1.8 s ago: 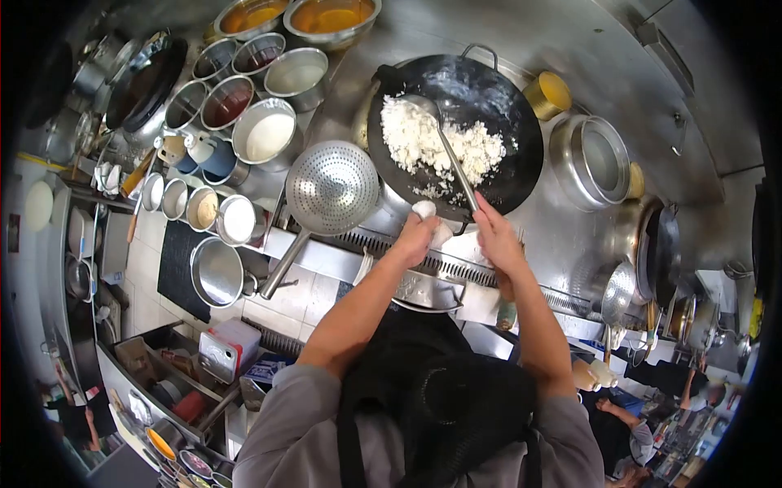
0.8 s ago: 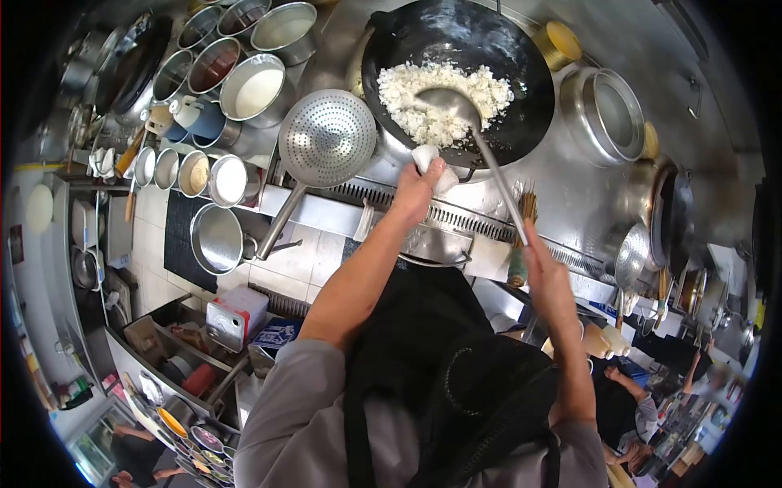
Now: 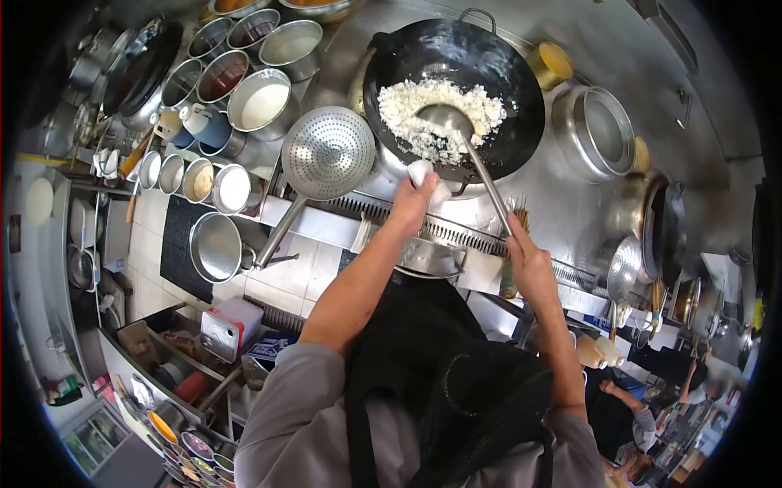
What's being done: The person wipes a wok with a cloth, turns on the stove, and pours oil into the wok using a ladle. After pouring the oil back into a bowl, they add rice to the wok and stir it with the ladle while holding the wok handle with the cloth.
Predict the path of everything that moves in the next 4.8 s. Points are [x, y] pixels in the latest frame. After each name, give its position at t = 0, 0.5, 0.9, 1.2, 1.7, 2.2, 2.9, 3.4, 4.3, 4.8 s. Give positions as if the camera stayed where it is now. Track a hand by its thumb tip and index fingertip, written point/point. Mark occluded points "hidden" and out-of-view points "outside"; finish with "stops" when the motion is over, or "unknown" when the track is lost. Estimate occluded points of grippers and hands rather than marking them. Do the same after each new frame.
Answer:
black wok: [453, 101] [454, 100] [454, 100] [455, 99] [448, 168] [460, 155] [460, 119] [456, 105] stops
metal ladle with wooden handle: [480, 167] [485, 173] [515, 164] [514, 170] [513, 257] [494, 214] [496, 164] [493, 166] [480, 169] [466, 129]
white cloth: [426, 179] [427, 179] [425, 179] [427, 180] [416, 267] [424, 260] [425, 201] [427, 183] stops
left hand: [435, 172]/[434, 173] [433, 170]/[433, 169] [434, 172]/[433, 173] [437, 171]/[438, 173] [432, 247]/[439, 238] [440, 255]/[438, 243] [435, 194]/[437, 189] [436, 171]/[438, 170] stops
right hand: [506, 240]/[508, 217] [515, 231]/[516, 208] [536, 231]/[539, 211] [533, 234]/[538, 211] [569, 317]/[561, 291] [530, 272]/[530, 246] [526, 261]/[527, 233] [514, 230]/[516, 207] [503, 226]/[507, 202] [490, 195]/[493, 175]

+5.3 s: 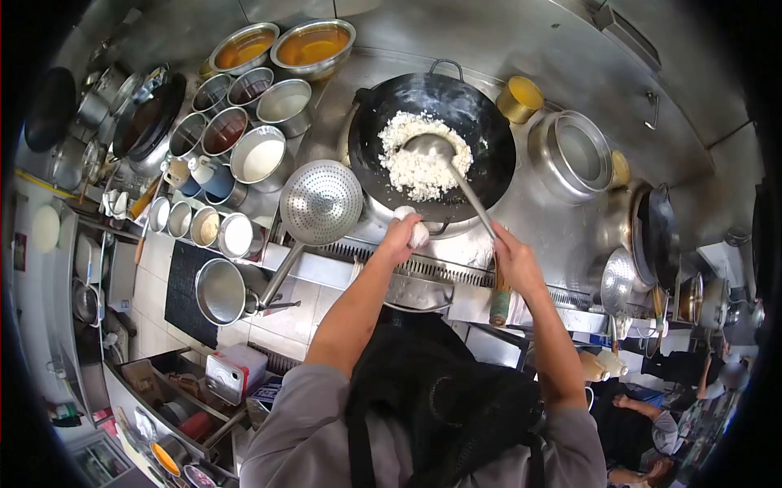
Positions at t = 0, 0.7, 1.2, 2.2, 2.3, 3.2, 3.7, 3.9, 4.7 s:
black wok: [431, 148] [431, 185] [433, 156] [431, 148] stops
metal ladle with wooden handle: [467, 190] [466, 221] [458, 206] [481, 199] [469, 214] [491, 204] [475, 172] [464, 166] [450, 171]
white cloth: [411, 223] [415, 287] [414, 228] [411, 223] stops
left hand: [418, 212]/[420, 212] [425, 282]/[425, 273] [421, 219]/[423, 218] [420, 217]/[422, 211] stops
right hand: [495, 240]/[492, 221] [497, 271]/[495, 249] [488, 254]/[486, 234] [504, 258]/[506, 236] [498, 260]/[500, 238] [521, 248]/[518, 230] [502, 218]/[502, 198] [493, 215]/[490, 195] [483, 209]/[479, 187]

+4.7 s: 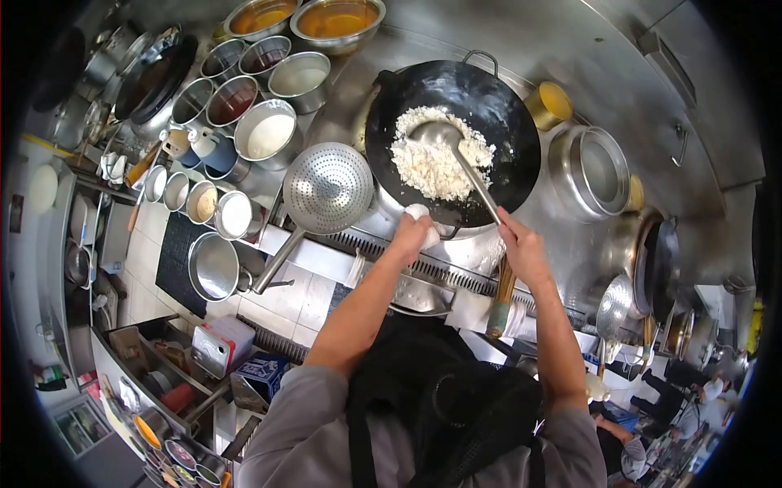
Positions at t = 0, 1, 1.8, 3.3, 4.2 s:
black wok: [452, 144] [451, 216] [439, 225] [455, 146] [452, 143]
metal ladle with wooden handle: [473, 178] [511, 316] [489, 277] [454, 143] [549, 157]
white cloth: [422, 221] [423, 310] [402, 324] [427, 226] [425, 228]
left hand: [428, 216]/[429, 210] [435, 294]/[439, 279] [412, 313]/[417, 297] [431, 222]/[430, 215] [428, 225]/[427, 217]
right hand: [501, 223]/[502, 200] [566, 343]/[559, 322] [532, 308]/[530, 282] [430, 125]/[452, 142] [592, 114]/[588, 142]

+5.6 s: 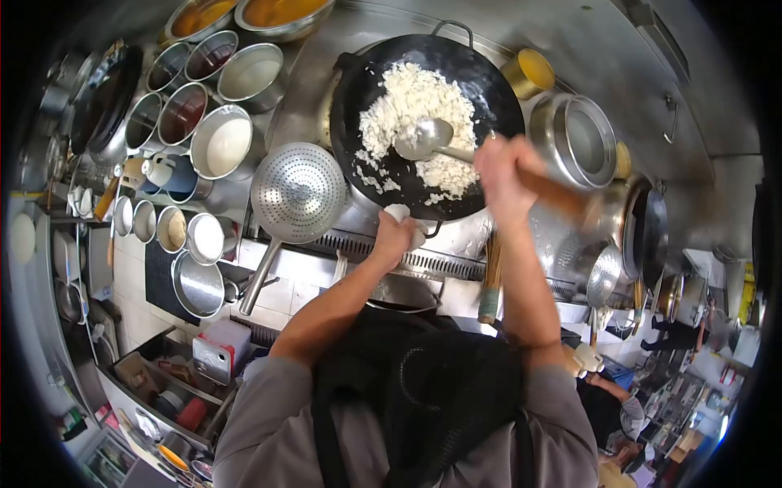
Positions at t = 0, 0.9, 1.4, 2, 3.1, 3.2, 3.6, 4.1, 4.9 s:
metal ladle with wooden handle: [473, 157] [504, 117] [521, 98] [458, 121] [517, 137] [542, 123] [532, 96] [460, 124] [498, 190]
right hand: [488, 141]/[499, 166] [539, 67]/[543, 94] [566, 53]/[566, 83] [428, 87]/[455, 121] [566, 89]/[563, 115] [590, 83]/[588, 105] [579, 70]/[568, 99] [438, 88]/[450, 113] [538, 172]/[536, 196]

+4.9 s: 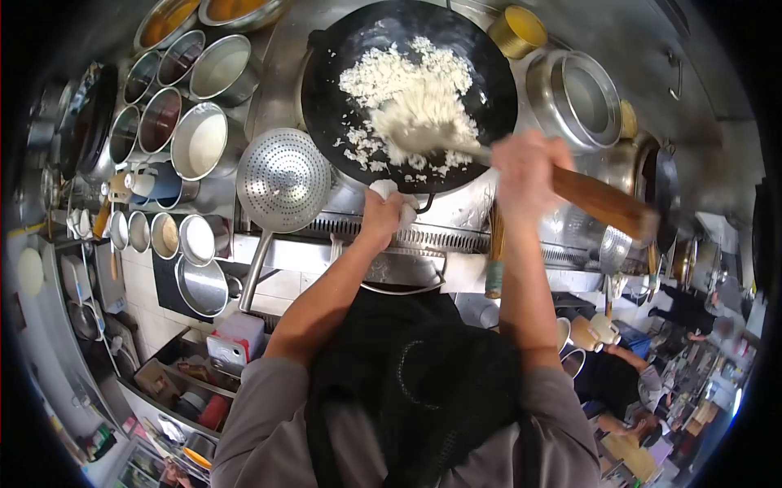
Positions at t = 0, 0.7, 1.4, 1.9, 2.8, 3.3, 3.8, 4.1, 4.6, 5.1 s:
metal ladle with wooden handle: [486, 156] [484, 78] [413, 76] [457, 185] [475, 139] [554, 139] [517, 57] [492, 75] [425, 81] [475, 153]
right hand: [531, 131]/[532, 160] [524, 39]/[531, 71] [423, 43]/[439, 74] [453, 175]/[463, 192] [519, 141]/[519, 165] [616, 126]/[609, 158] [574, 31]/[572, 57] [505, 13]/[519, 35] [413, 50]/[435, 86] [492, 134]/[494, 164]

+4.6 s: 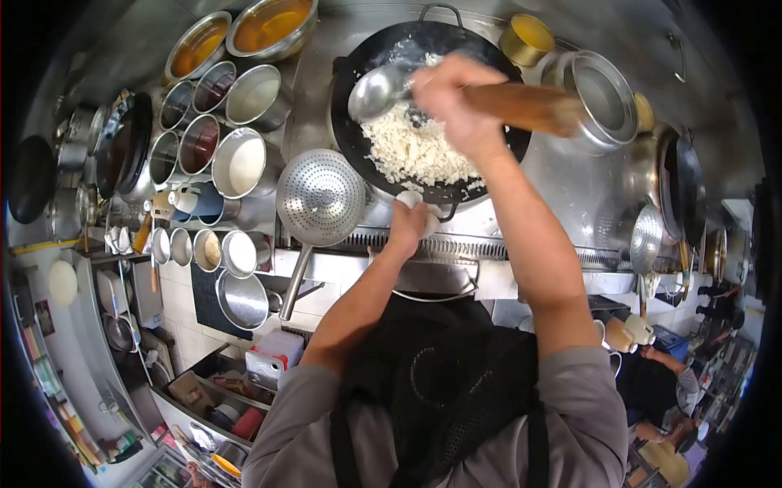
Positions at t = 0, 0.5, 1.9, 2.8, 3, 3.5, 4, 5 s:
metal ladle with wooden handle: [434, 95] [488, 156] [490, 80] [484, 145] [486, 150] [567, 124] [511, 79] [507, 174]
right hand: [420, 70]/[443, 99] [501, 136]/[507, 165] [486, 14]/[499, 38] [482, 135]/[499, 158] [505, 137]/[516, 165] [594, 85]/[596, 109] [551, 46]/[556, 74] [504, 149]/[520, 178]

